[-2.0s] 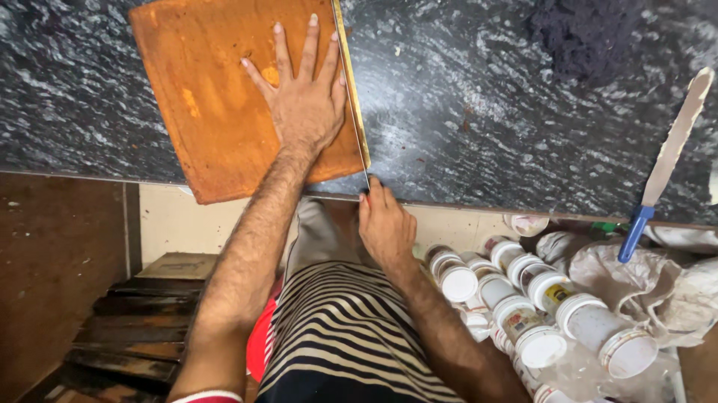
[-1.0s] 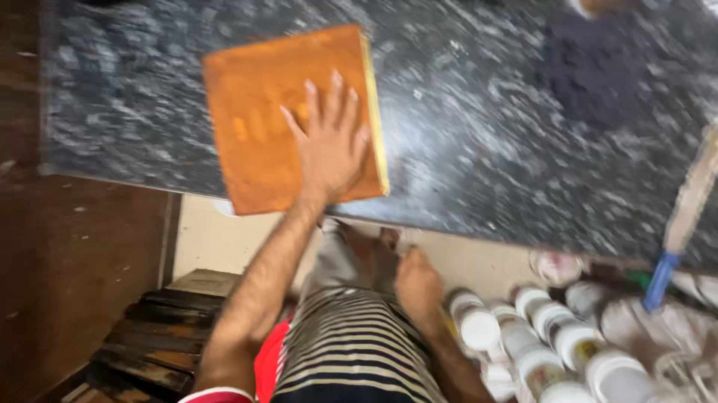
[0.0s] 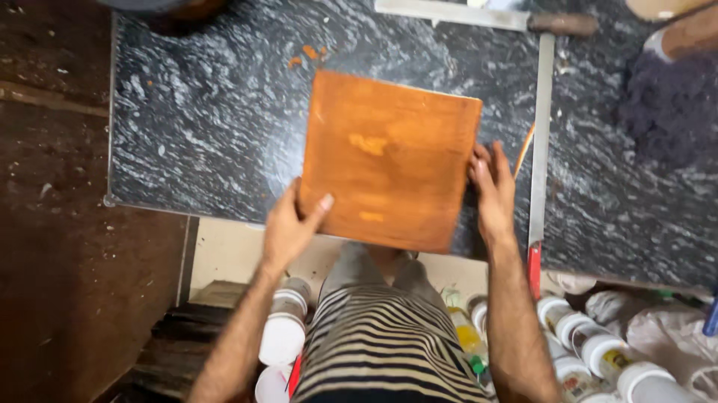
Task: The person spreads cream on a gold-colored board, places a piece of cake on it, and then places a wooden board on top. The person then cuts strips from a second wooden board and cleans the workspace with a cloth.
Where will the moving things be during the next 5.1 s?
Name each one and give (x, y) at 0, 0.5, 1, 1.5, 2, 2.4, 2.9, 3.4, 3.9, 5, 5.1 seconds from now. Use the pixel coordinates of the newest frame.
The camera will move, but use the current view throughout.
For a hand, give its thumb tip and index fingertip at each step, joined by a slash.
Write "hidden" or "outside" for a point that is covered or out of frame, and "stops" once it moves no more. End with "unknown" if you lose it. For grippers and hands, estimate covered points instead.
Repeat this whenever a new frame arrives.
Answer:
square golden-brown sponge cake: (388, 160) (425, 149) (438, 161) (486, 143) stops
long knife with red handle: (542, 168) (542, 168) (564, 145) (564, 170) (521, 187) (519, 181) (524, 179) (525, 179) (519, 178) (515, 183) (511, 178)
left hand: (323, 195)/(292, 173) (372, 177)/(326, 130) (381, 197)/(338, 157) (436, 116)/(407, 75) (515, 140)/(518, 108) (514, 142)/(521, 109) (512, 149)/(520, 115) (512, 149)/(519, 116) (519, 149)/(525, 116) (521, 147)/(528, 114) (522, 146)/(529, 112)
right hand: (478, 167)/(492, 148) (456, 183)/(509, 144) (553, 234)/(581, 214) (533, 266)/(530, 262) (513, 257)/(514, 263) (507, 258)/(510, 260) (512, 253)/(515, 255) (511, 251)/(515, 255) (506, 250)/(512, 246) (507, 241)/(511, 237) (504, 245)/(506, 244)

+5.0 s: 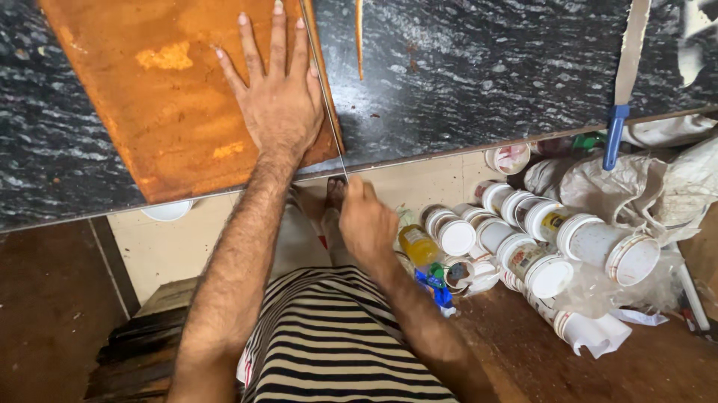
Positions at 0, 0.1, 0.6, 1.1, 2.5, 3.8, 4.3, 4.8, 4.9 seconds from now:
square golden-brown sponge cake: (202, 76) (202, 76) (202, 76) (202, 76) (202, 76) (205, 98) (224, 88) stops
long knife with red handle: (330, 112) (328, 107) (331, 100) (326, 116) (320, 102) (354, 59) (374, 67) (376, 88) (369, 95)
long strip of cake crust: (324, 73) (324, 73) (339, 69) (391, 49) stops
left hand: (312, 67)/(298, 19) (311, 65)/(297, 16) (317, 67)/(302, 19) (291, 26)/outside unknown
right hand: (347, 183)/(351, 176) (348, 187)/(353, 185) (346, 179)/(352, 178) (356, 193)/(362, 196) (348, 209)/(355, 204) (315, 110)/(330, 68) (409, 178)/(435, 139) (405, 202)/(412, 190) (391, 215)/(395, 209)

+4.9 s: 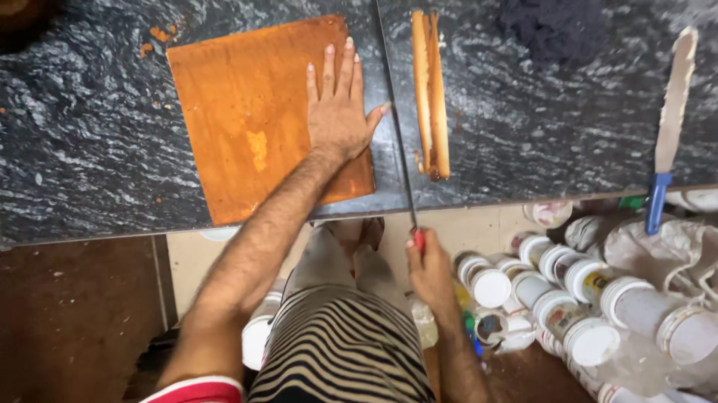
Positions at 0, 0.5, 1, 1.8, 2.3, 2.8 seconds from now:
long knife with red handle: (398, 132) (373, 131) (371, 136) (375, 152) (373, 141) (370, 139)
left hand: (388, 105)/(354, 57) (350, 76)/(333, 30) (354, 97)/(348, 56) (356, 102)/(353, 74) (360, 94)/(350, 78) (357, 94)/(350, 66)
right hand: (411, 244)/(415, 239) (379, 245)/(391, 243) (379, 236)/(395, 237) (377, 239)/(392, 240) (375, 213)/(388, 216) (375, 216)/(386, 218)

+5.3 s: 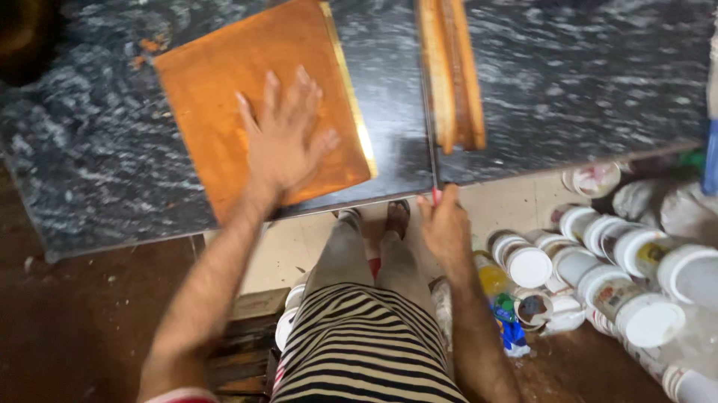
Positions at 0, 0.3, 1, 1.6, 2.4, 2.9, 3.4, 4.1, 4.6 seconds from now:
square golden-brown sponge cake: (267, 110) (290, 101) (271, 90) (289, 81) stops
long knife with red handle: (430, 112) (446, 72) (446, 72) (446, 71) (385, 105) (389, 105) (386, 99) stops
long strip of cake crust: (442, 69) (490, 59) stops
left hand: (330, 136)/(310, 88) outside (251, 146)/(201, 121) (291, 43)/(233, 5) (372, 39)/outside (378, 63)/(373, 18) (379, 87)/(374, 38) stops
right hand: (422, 199)/(444, 195) (402, 197)/(430, 172) (379, 82)/(397, 43) (448, 191)/(477, 151) (385, 220)/(400, 207) (386, 216)/(400, 219) (385, 200)/(397, 196) (383, 185)/(396, 180) (382, 211)/(396, 205)

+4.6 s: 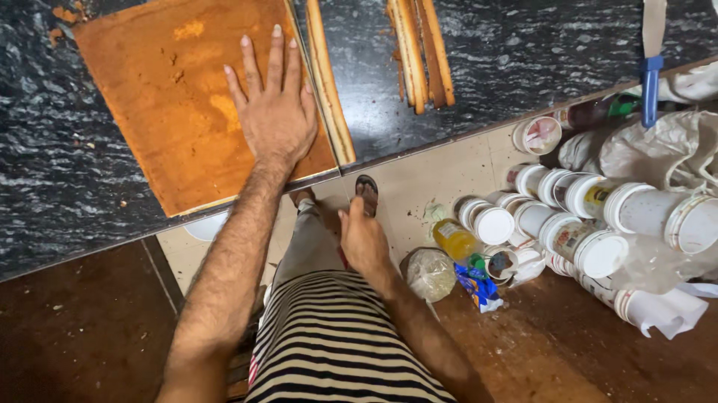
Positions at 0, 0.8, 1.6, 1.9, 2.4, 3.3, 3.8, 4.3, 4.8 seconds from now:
square golden-brown sponge cake: (208, 95) (208, 95) (208, 95) (208, 95) (208, 95) (210, 134) (214, 131) (209, 106) (218, 83)
long knife with red handle: (319, 106) (320, 112) (324, 106) (319, 99) (395, 63) (371, 33) stops
long strip of cake crust: (328, 78) (353, 78) (353, 78) (353, 78) (411, 54) (383, 17) stops
left hand: (306, 87)/(291, 40) (284, 33)/outside (277, 17)/outside (281, 5)/outside (317, 112)/(276, 68) (185, 183)/(128, 176) (130, 151)/(177, 154) (120, 118)/(174, 96) (105, 100)/(172, 80)
right hand: (340, 213)/(353, 204) (338, 197)/(349, 191) (345, 216)/(357, 209) (341, 203)/(352, 197) (393, 158)/(418, 135) (244, 161)/(259, 104) (208, 195)/(189, 127) (220, 91)/(222, 22) (213, 122)/(219, 41)

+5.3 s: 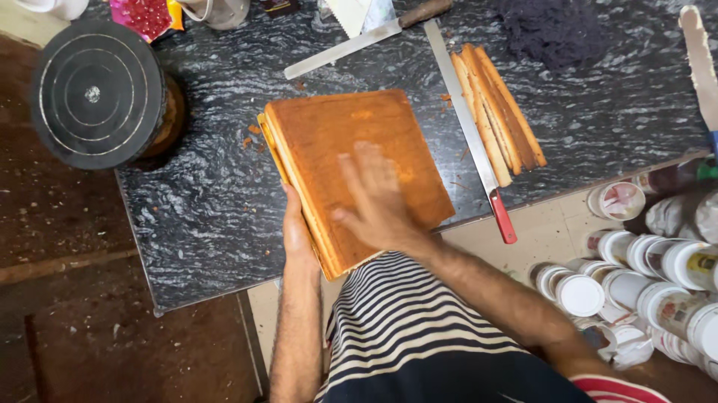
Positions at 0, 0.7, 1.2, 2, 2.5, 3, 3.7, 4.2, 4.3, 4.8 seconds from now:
square golden-brown sponge cake: (357, 177) (353, 177) (351, 182) (353, 184) (351, 183) (351, 188) (297, 230) (272, 250) (267, 254) (275, 253)
left hand: (284, 187)/(319, 171) (281, 189)/(317, 172) (281, 190)/(316, 176) (284, 201)/(320, 191) (283, 200)/(320, 185) (285, 203)/(321, 187) (229, 271)/(260, 251) (246, 300)/(243, 302) (250, 303)/(257, 297) (259, 313)/(261, 302)
right hand: (339, 207)/(348, 155) (346, 167)/(349, 125) (363, 143)/(374, 108) (338, 167)/(334, 130) (378, 151)/(393, 115) (395, 181)/(411, 135) (361, 261)/(349, 213) (334, 239)/(336, 193) (333, 246)/(329, 202) (303, 204)/(307, 169)

